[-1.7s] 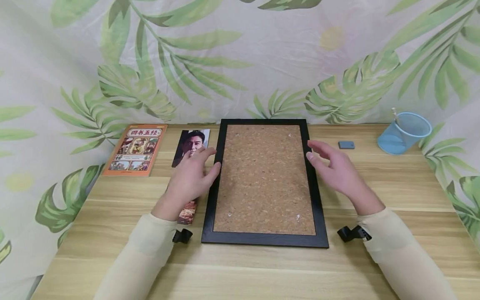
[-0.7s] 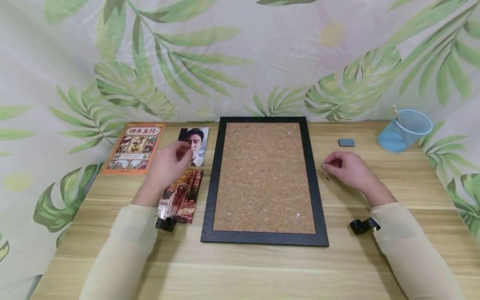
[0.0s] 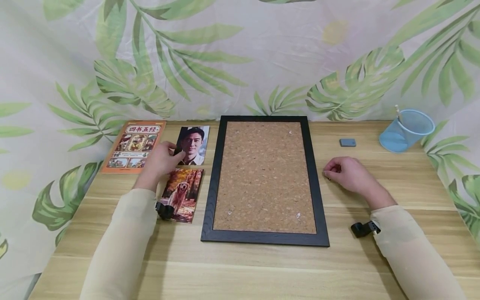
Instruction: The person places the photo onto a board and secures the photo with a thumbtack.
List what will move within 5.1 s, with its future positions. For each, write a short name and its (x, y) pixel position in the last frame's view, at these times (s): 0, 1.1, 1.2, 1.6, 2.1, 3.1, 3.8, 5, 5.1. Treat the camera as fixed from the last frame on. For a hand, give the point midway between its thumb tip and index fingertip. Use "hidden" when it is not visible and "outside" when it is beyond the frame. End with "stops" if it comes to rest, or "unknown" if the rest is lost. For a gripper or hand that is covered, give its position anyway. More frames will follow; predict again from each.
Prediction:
portrait photo of a man: (191, 145) (190, 146) (190, 144) (197, 140) (219, 141) (258, 144) (263, 144) stops
small metal thumbtack: hidden hidden hidden (319, 164) (314, 164) (307, 165) (296, 156) hidden hidden
left hand: (172, 150) (169, 143) (170, 144) (177, 140) (198, 143) (237, 147) (244, 149) stops
right hand: (315, 173) (314, 165) (314, 165) (311, 163) (307, 163) (300, 165) (288, 156) (256, 127) (255, 126)

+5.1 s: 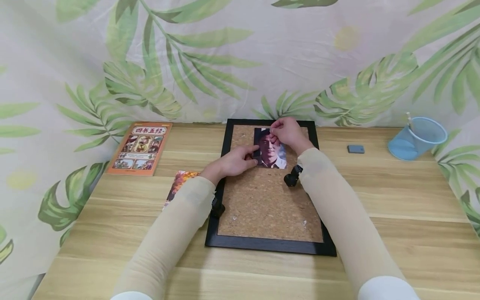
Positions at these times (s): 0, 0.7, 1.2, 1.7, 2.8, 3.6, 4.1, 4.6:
photo of a golden dog: (179, 183) (179, 183) (179, 183) (179, 183) (179, 183) (185, 198) stops
left hand: (250, 153) (250, 153) (250, 153) (248, 154) (220, 157) (175, 179) (175, 183) (171, 181)
right hand: (262, 130) (260, 129) (262, 131) (264, 131) (296, 147) (332, 183) (329, 183) (326, 183)

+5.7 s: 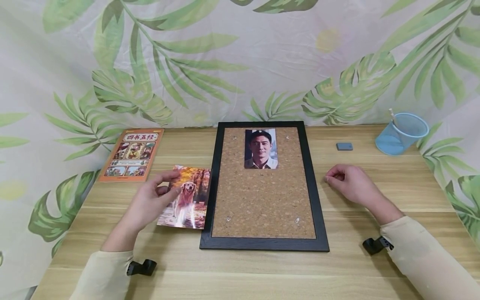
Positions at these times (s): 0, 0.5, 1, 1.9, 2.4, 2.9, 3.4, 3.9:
photo of a golden dog: (185, 197) (207, 197) (229, 200) (260, 199) stops
small metal thumbtack: (325, 178) (324, 177) (321, 177) (315, 181) (295, 180) (268, 174) (261, 173) hidden
left hand: (173, 180) (190, 182) (210, 186) (238, 187) stops
right hand: (317, 178) (314, 177) (311, 177) (306, 183) (287, 181) (261, 175) (253, 173) (252, 173)

